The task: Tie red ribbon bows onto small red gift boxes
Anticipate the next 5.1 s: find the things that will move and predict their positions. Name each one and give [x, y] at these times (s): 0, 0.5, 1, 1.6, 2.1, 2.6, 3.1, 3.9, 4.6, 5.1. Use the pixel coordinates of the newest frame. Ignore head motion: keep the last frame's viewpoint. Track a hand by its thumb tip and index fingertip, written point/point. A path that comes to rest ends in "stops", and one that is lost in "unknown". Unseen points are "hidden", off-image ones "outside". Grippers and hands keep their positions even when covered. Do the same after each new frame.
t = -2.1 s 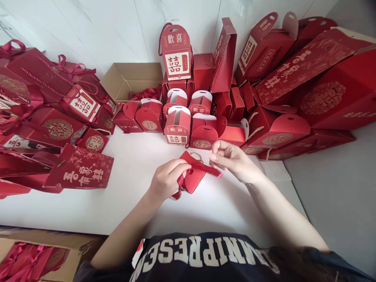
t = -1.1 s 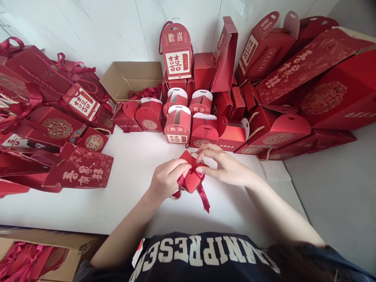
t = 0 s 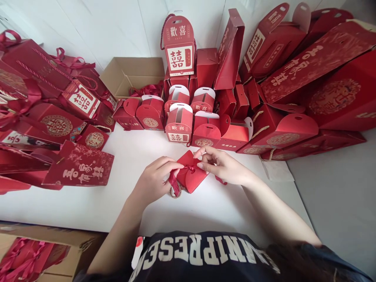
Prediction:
small red gift box with gold cord handles: [191, 172] [189, 171] [187, 174] [186, 174] [187, 176] [186, 174] [188, 175] [188, 179] [193, 164] [192, 164]
red satin ribbon: [192, 168] [190, 167] [187, 171] [182, 171] [187, 173] [186, 171] [186, 174] [184, 171] [191, 161] [191, 162]
left hand: [173, 171]/[183, 169] [162, 173]/[174, 174] [150, 184]/[161, 170] [114, 155]/[121, 145] [181, 173]/[166, 179] [175, 168]/[164, 176] [178, 178]/[162, 183] [175, 166]/[162, 177] [183, 160]/[175, 171] [178, 166]/[170, 176]
right hand: [198, 164]/[197, 160] [204, 164]/[202, 159] [204, 160]/[201, 160] [197, 165]/[209, 171] [192, 168]/[204, 174] [195, 169]/[206, 176] [194, 168]/[204, 174] [202, 172]/[213, 180] [200, 160]/[212, 166] [200, 157]/[210, 164]

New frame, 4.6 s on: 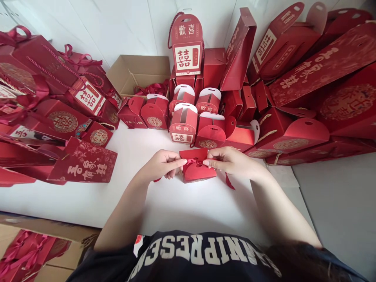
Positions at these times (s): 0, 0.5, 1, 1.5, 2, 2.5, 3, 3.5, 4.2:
small red gift box with gold cord handles: [197, 165] [195, 165] [195, 166] [189, 165] [188, 163] [188, 164] [190, 166] stops
red satin ribbon: [195, 162] [194, 163] [193, 163] [189, 162] [188, 161] [187, 162] [189, 159] stops
left hand: [187, 161]/[179, 171] [181, 166]/[173, 176] [181, 167]/[177, 173] [178, 156]/[173, 155] [177, 158]/[167, 168] [173, 171]/[168, 179] [187, 160]/[189, 163] [187, 158]/[187, 159] [189, 164]/[193, 160]
right hand: [204, 162]/[216, 168] [204, 158]/[214, 166] [203, 159]/[210, 165] [201, 155]/[209, 163] [199, 159]/[207, 167] [198, 157]/[207, 165] [199, 159]/[208, 165] [202, 160]/[207, 168] [197, 163]/[189, 162]

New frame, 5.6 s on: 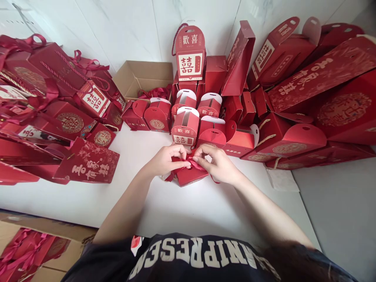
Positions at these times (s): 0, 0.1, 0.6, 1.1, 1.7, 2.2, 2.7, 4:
left hand: [191, 166]/[183, 162] [191, 166]/[182, 162] [189, 166]/[183, 163] [187, 160]/[182, 162] [191, 166]/[185, 162] [186, 167]/[189, 167] [185, 167]/[192, 166] [180, 164]/[179, 168]
right hand: [195, 158]/[196, 162] [193, 159]/[194, 161] [191, 166]/[187, 163] [194, 166]/[190, 169] [195, 164]/[191, 163] [195, 164]/[193, 166] [196, 166]/[196, 167] [191, 165]/[189, 166]

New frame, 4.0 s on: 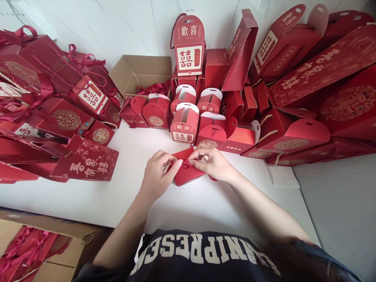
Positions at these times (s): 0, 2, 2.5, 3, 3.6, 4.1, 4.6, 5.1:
left hand: [179, 162]/[178, 166] [154, 152]/[160, 144] [173, 182]/[187, 180] [176, 168]/[171, 164] [170, 167]/[177, 165] [180, 159]/[172, 165] [184, 163]/[176, 169] [181, 163]/[175, 172]

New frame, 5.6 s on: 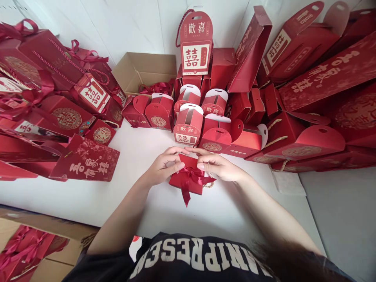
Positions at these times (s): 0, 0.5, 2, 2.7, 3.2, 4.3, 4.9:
small red gift box with gold cord handles: [187, 174] [190, 168] [190, 165] [189, 166] [186, 166] stops
red satin ribbon: [190, 173] [191, 167] [191, 163] [190, 164] [187, 164] stops
left hand: [184, 164]/[178, 173] [183, 161]/[179, 170] [182, 157]/[176, 172] [183, 154]/[174, 170] [182, 153]/[173, 168] [181, 154]/[174, 168] [179, 153]/[169, 168]

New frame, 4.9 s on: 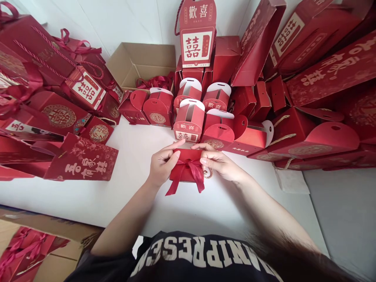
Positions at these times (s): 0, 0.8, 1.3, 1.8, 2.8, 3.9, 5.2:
left hand: [179, 152]/[169, 168] [176, 178]/[175, 198] [179, 184]/[175, 202] [175, 184]/[172, 197] [188, 161]/[180, 171] [188, 159]/[175, 172] [188, 158]/[173, 172]
right hand: [201, 159]/[205, 171] [196, 156]/[202, 167] [201, 154]/[210, 165] [199, 153]/[209, 165] [203, 172]/[202, 165] [202, 165]/[209, 179] [200, 166]/[202, 171]

